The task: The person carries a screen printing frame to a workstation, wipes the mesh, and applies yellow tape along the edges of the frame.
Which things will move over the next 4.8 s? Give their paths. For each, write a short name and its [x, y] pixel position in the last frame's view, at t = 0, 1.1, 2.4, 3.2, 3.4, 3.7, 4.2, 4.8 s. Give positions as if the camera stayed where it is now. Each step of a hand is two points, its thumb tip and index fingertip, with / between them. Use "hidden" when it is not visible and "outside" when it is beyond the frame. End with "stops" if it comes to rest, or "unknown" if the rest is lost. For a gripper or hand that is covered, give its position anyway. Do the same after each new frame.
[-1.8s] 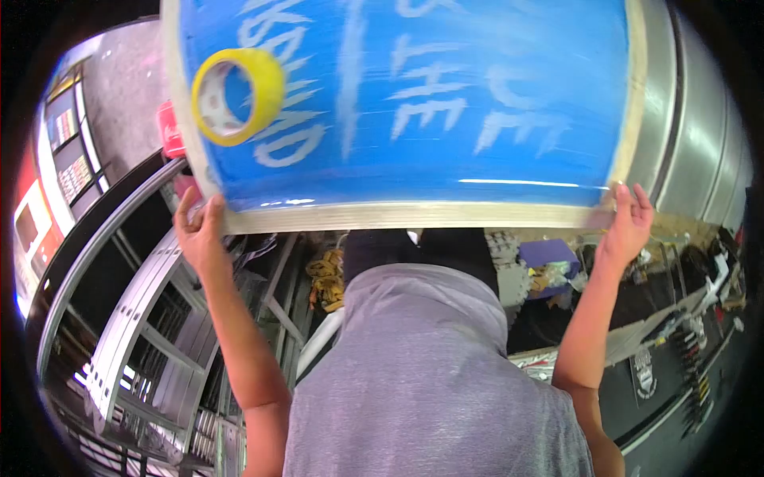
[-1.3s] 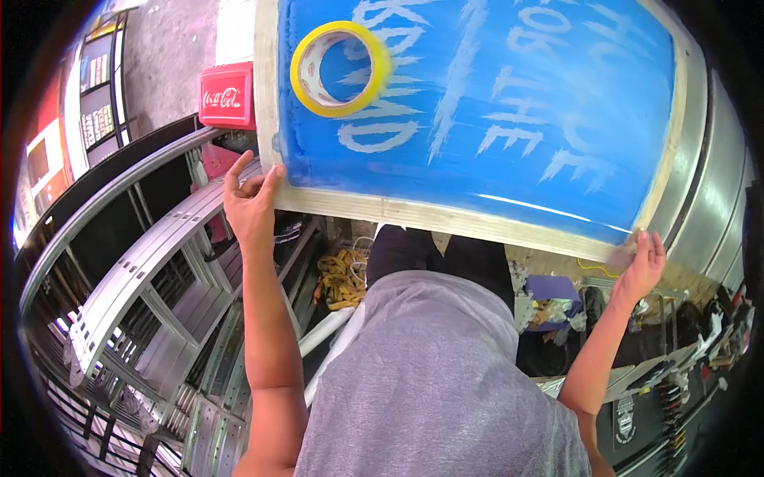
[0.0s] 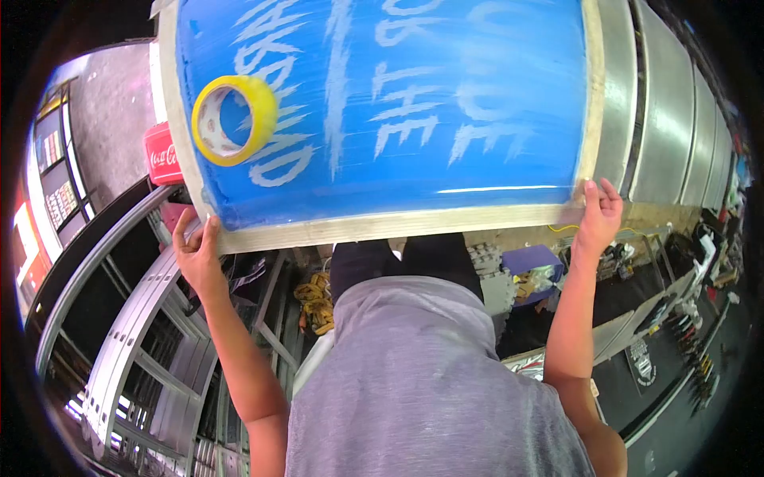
yellow tape roll: [234, 119] [234, 119] [234, 119] [615, 206] [576, 195] [618, 199] [552, 193] [338, 202]
right hand: [590, 181]/[601, 177] [589, 178]/[600, 176] [518, 116]/[533, 90] [595, 205]/[606, 203] [559, 211]/[573, 205] [599, 201]/[608, 201] [525, 211]/[538, 207] [319, 240]/[320, 235]

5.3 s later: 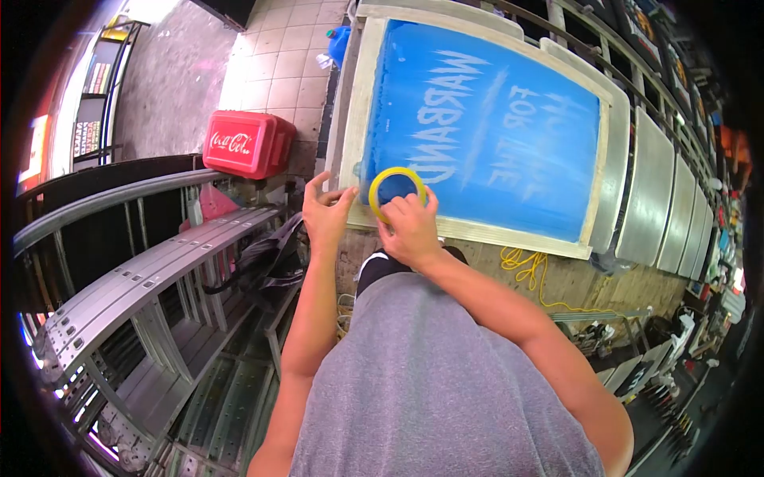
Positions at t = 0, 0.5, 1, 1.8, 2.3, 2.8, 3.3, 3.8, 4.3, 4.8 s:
blue screen printing frame with lettering: [487, 134] [487, 134] [487, 134] [541, 129] [700, 81] [629, 156] [502, 125] [491, 132] [516, 154] [516, 154]
yellow tape roll: [398, 196] [437, 208] [501, 285] [487, 291] [604, 302] [606, 333] [595, 294] [571, 309] [520, 327] [533, 312]
left hand: [352, 185]/[327, 172] [340, 177]/[327, 166] [354, 184]/[338, 173] [362, 217]/[358, 226] [432, 325]/[393, 253] [477, 201]/[445, 188] [378, 211]/[366, 219] [383, 210]/[360, 215] [523, 361]/[544, 331] [538, 354]/[554, 355]
right hand: [381, 219]/[385, 212] [416, 235]/[423, 229] [505, 286]/[514, 278] [530, 306]/[526, 269] [639, 330]/[648, 304] [623, 333]/[622, 317] [611, 281]/[607, 277] [583, 322]/[587, 311] [545, 360]/[551, 341] [604, 361]/[620, 341]

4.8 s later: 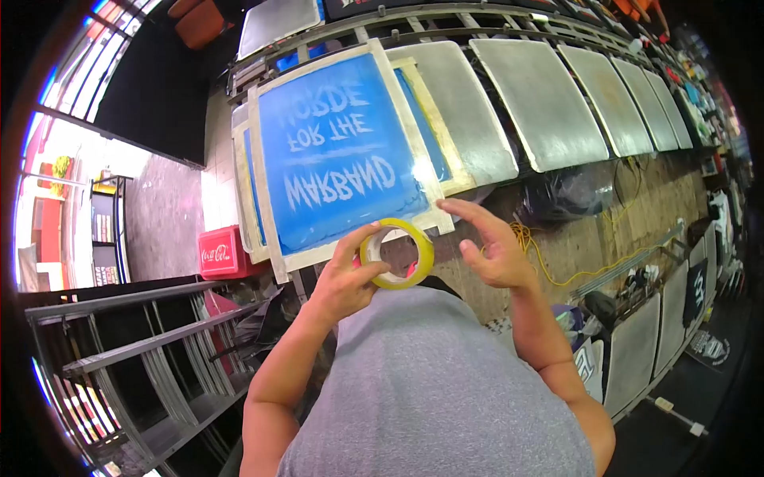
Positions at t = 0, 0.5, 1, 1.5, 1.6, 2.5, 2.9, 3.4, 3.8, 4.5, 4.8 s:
yellow tape roll: [396, 254] [404, 261] [401, 262] [402, 270] [396, 268] [400, 279] [401, 276] [394, 277] [366, 273] [330, 268] [270, 269]
left hand: [379, 277]/[386, 267] [382, 278]/[392, 270] [376, 279]/[388, 274] [374, 288]/[384, 281] [370, 288]/[379, 279] [371, 292]/[379, 284] [368, 297]/[376, 286] [364, 301]/[367, 286] [340, 306]/[335, 284] [305, 258]/[307, 263] [263, 249]/[258, 265]
right hand: [467, 242]/[448, 202] [451, 248]/[433, 238] [443, 251]/[437, 241] [435, 260]/[431, 251] [432, 253]/[429, 243] [439, 272]/[431, 263] [442, 271]/[446, 258] [428, 270]/[420, 260] [397, 255]/[401, 253] [380, 192]/[395, 214] [430, 181]/[443, 203]

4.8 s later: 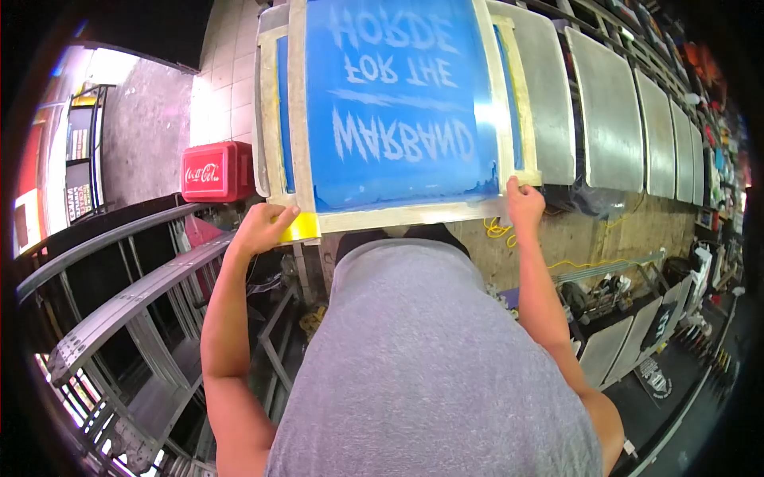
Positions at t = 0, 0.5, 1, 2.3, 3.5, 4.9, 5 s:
yellow tape roll: [296, 227] [310, 239] [361, 395] [331, 120] stops
left hand: [302, 211]/[288, 227] [320, 231]/[313, 217] outside [355, 136]/[350, 109] [308, 211]/[309, 208] [308, 216]/[294, 208] [307, 215]/[293, 207]
right hand: [512, 173]/[516, 199] [547, 164]/[551, 191] unknown

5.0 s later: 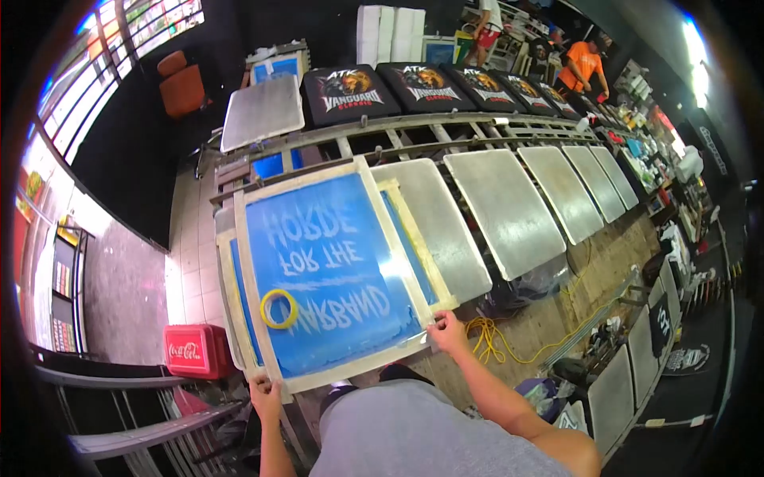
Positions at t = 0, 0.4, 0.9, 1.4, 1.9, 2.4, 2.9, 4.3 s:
yellow tape roll: [278, 309] [278, 309] [278, 309] [278, 309] [278, 309] [278, 309] [278, 309] [425, 297]
right hand: [429, 324]/[439, 313] [430, 325]/[439, 314] [429, 324]/[437, 313] [429, 325]/[438, 313] [426, 326]/[438, 313] [432, 334]/[439, 323] [422, 307]/[427, 305] [413, 311]/[414, 302]

